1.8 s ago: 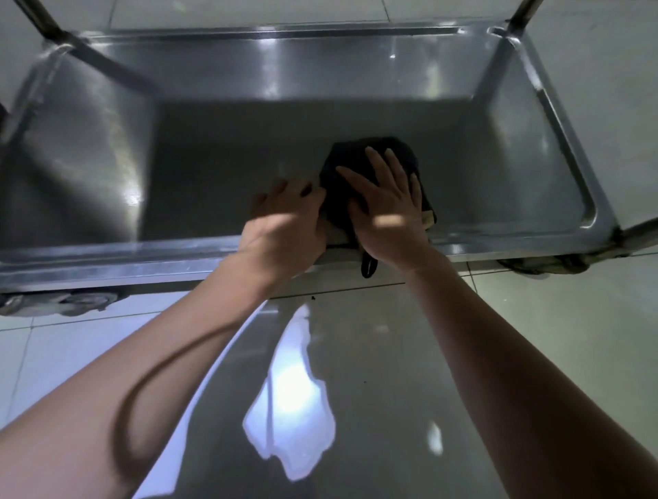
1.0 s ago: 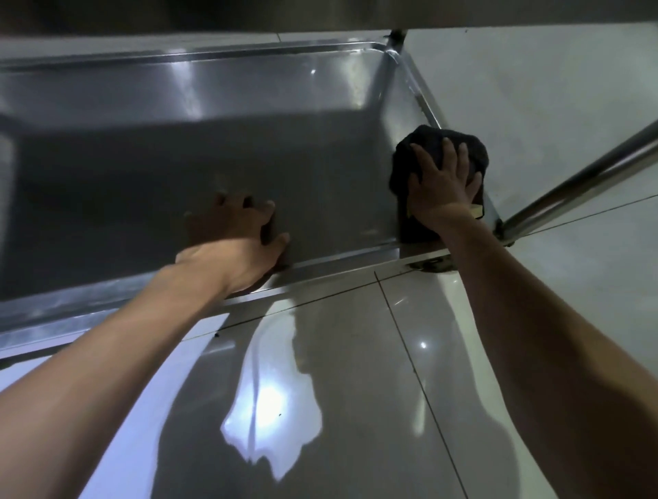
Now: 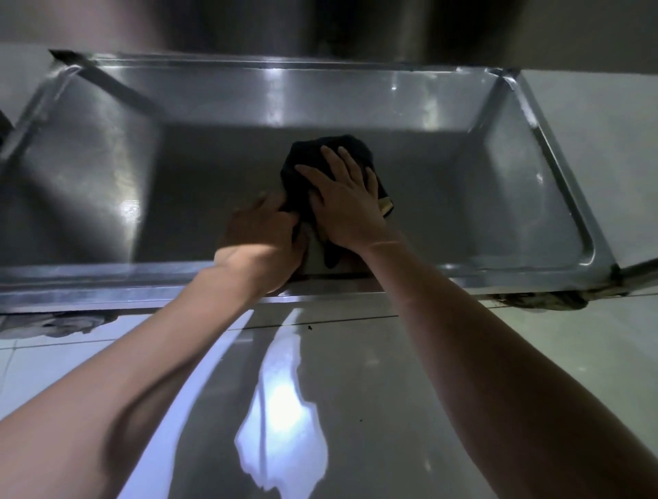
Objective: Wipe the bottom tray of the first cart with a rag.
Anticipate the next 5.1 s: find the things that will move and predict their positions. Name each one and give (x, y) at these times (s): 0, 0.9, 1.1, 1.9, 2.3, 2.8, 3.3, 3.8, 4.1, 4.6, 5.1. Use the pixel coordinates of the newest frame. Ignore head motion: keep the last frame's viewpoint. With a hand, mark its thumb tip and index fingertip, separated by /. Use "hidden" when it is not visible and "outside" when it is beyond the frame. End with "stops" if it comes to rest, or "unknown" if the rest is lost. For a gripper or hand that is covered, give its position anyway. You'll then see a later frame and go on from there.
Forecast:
dark gray rag: (332, 183) (562, 180) (577, 184) (549, 270) (377, 260) (186, 267) (181, 289) (248, 294) (90, 367) hidden hidden
left hand: (304, 226)/(297, 220) (411, 222)/(405, 207) (429, 240)/(422, 212) (404, 251)/(405, 242) (266, 263)/(268, 258) (87, 298)/(98, 280) (49, 330)/(56, 304) (78, 352)/(90, 317) outside unknown
right hand: (312, 192)/(301, 165) (549, 175)/(548, 152) (564, 180)/(565, 157) (528, 280)/(531, 257) (353, 276)/(355, 251) (154, 284)/(167, 258) (163, 311)/(166, 277) (256, 324)/(232, 290) (120, 386)/(77, 364) unknown

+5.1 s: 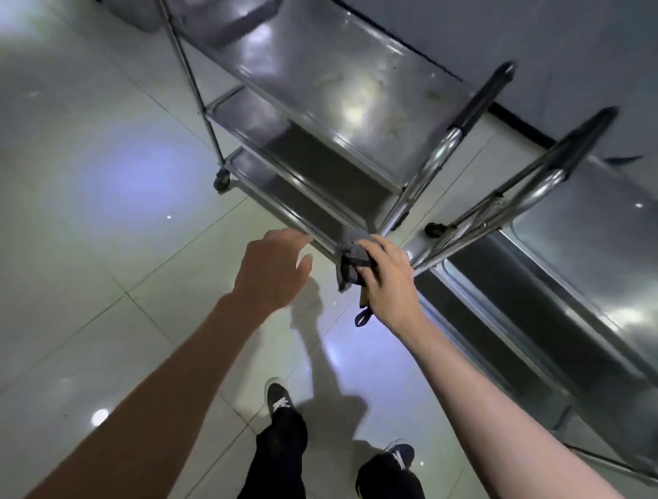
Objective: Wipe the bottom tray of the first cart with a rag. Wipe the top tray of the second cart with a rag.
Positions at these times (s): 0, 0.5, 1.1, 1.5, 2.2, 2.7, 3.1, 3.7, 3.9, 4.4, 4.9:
dark gray rag: (357, 262) (329, 182) (285, 65) (287, 49) (332, 81) (316, 92) (305, 90) (319, 99) (340, 112) (411, 160) (393, 149)
left hand: (305, 255)/(305, 238) (272, 185)/(278, 167) (256, 80)/(261, 71) (259, 53)/(269, 48) (294, 70)/(303, 73) (279, 86)/(287, 88) (272, 85)/(276, 89) (283, 91)/(290, 93) (304, 100)/(312, 102) (327, 127)/(333, 130) (327, 125)/(334, 127)
right hand: (366, 266)/(358, 245) (336, 184)/(330, 155) (294, 74)/(288, 52) (292, 56)/(291, 40) (328, 88)/(335, 76) (307, 92)/(317, 88) (292, 91)/(304, 83) (306, 100)/(314, 95) (329, 111)/(337, 107) (402, 158)/(412, 154) (381, 148)/(392, 140)

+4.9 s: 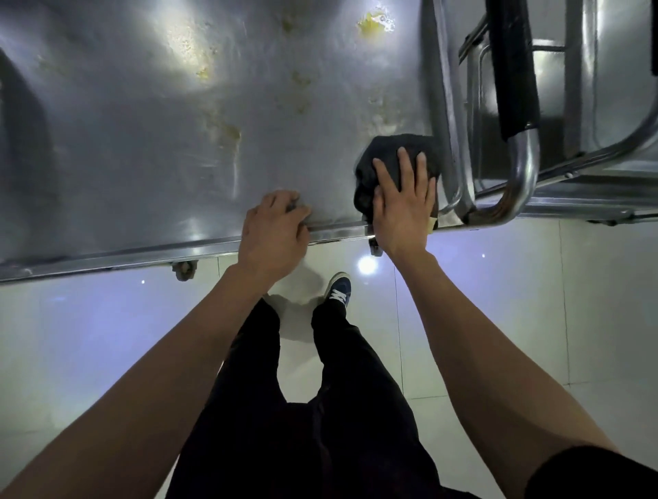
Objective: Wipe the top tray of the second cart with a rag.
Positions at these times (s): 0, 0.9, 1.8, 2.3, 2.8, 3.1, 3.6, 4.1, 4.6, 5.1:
dark gray rag: (398, 177) (198, 161) (430, 112) (374, 115) (242, 116) (179, 110) (264, 88) (403, 61) (375, 61) (224, 59)
left hand: (300, 228)/(304, 214) (151, 203)/(160, 195) (326, 178)/(320, 161) (277, 173)/(279, 160) (177, 182)/(178, 173) (159, 185)/(159, 175) (177, 162)/(173, 165) (294, 133)/(288, 123) (283, 131)/(282, 119) (168, 129)/(161, 109)
right hand: (383, 189)/(383, 162) (189, 183)/(182, 155) (418, 124)/(418, 99) (361, 130)/(358, 102) (229, 134)/(222, 107) (169, 134)/(158, 106) (253, 102)/(246, 82) (389, 76)/(385, 53) (359, 74)/(355, 50) (211, 75)/(205, 54)

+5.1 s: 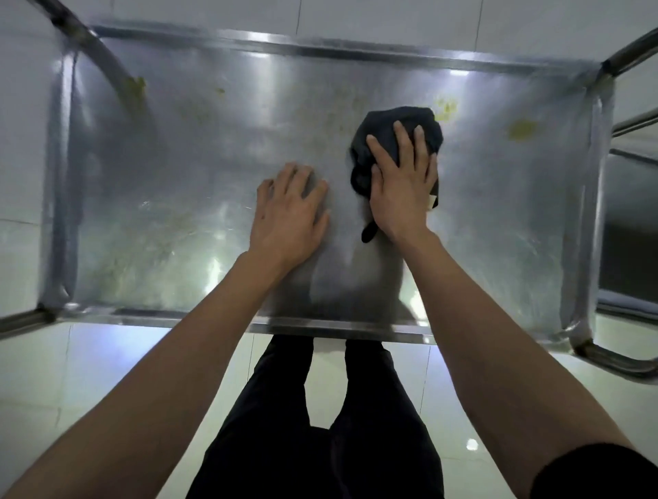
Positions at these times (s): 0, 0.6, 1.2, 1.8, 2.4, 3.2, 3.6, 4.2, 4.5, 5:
dark gray rag: (396, 152) (313, 134) (535, 127) (553, 125) (340, 72) (469, 49) (561, 41) (543, 106) (454, 128) (374, 123)
left hand: (323, 211)/(317, 185) (278, 197)/(279, 180) (424, 175)/(415, 165) (425, 178)/(418, 162) (313, 157)/(309, 147) (407, 120)/(398, 120) (440, 137)/(429, 135) (430, 163)/(422, 150) (340, 178)/(335, 159) (231, 178)/(233, 158)
right hand: (379, 165)/(375, 140) (299, 151)/(290, 126) (523, 134)/(520, 109) (536, 134)/(534, 106) (327, 95)/(314, 68) (455, 59)/(448, 36) (543, 53)/(541, 27) (525, 116)/(522, 90) (438, 138)/(434, 111) (358, 132)/(363, 103)

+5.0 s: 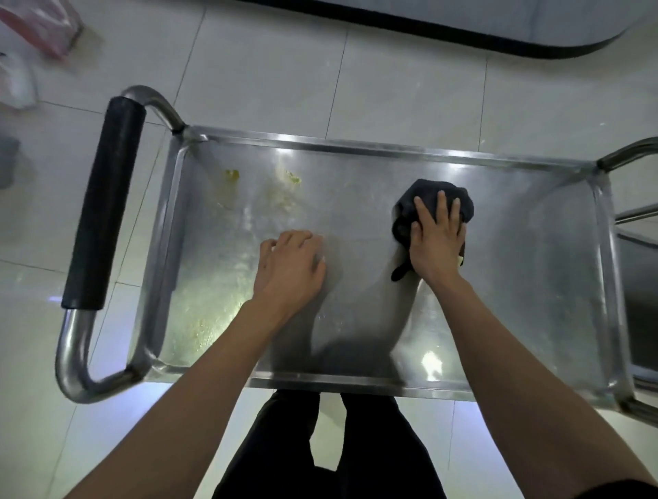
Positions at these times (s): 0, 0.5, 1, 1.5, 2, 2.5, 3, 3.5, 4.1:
dark gray rag: (432, 216) (387, 191) (328, 172) (233, 164) (216, 161) (330, 182) (351, 196) (217, 216) (217, 219)
left hand: (319, 258)/(318, 241) (287, 232)/(283, 209) (229, 217)/(223, 199) (198, 223)/(194, 210) (197, 226)/(193, 213) (283, 230)/(282, 219) (263, 264)/(251, 245) (185, 275)/(178, 259) (180, 277)/(179, 264)
right hand: (418, 223)/(421, 200) (374, 200)/(372, 177) (314, 184)/(309, 160) (222, 184)/(209, 158) (207, 177)/(195, 160) (318, 194)/(311, 174) (338, 209)/(330, 184) (212, 242)/(189, 216) (206, 236)/(194, 215)

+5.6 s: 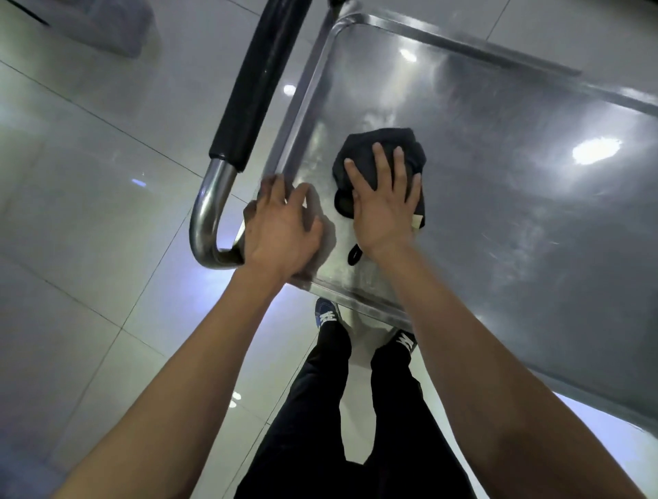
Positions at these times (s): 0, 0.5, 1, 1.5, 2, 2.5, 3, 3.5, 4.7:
dark gray rag: (379, 175) (317, 144) (455, 195) (537, 233) (439, 209) (305, 169) (383, 194) (526, 256) (320, 200)
left hand: (314, 217)/(302, 189) (295, 198)/(279, 177) (396, 228)/(381, 204) (425, 252)/(407, 228) (316, 223)/(299, 196) (269, 230)/(262, 200) (301, 228)/(290, 206) (433, 286)/(426, 260) (274, 251)/(264, 226)
right hand: (358, 194)/(351, 160) (304, 173)/(284, 138) (436, 209)/(428, 183) (515, 246)/(512, 214) (417, 227)/(413, 193) (291, 195)/(271, 163) (368, 213)/(355, 186) (505, 269)/(500, 239) (307, 221)/(289, 193)

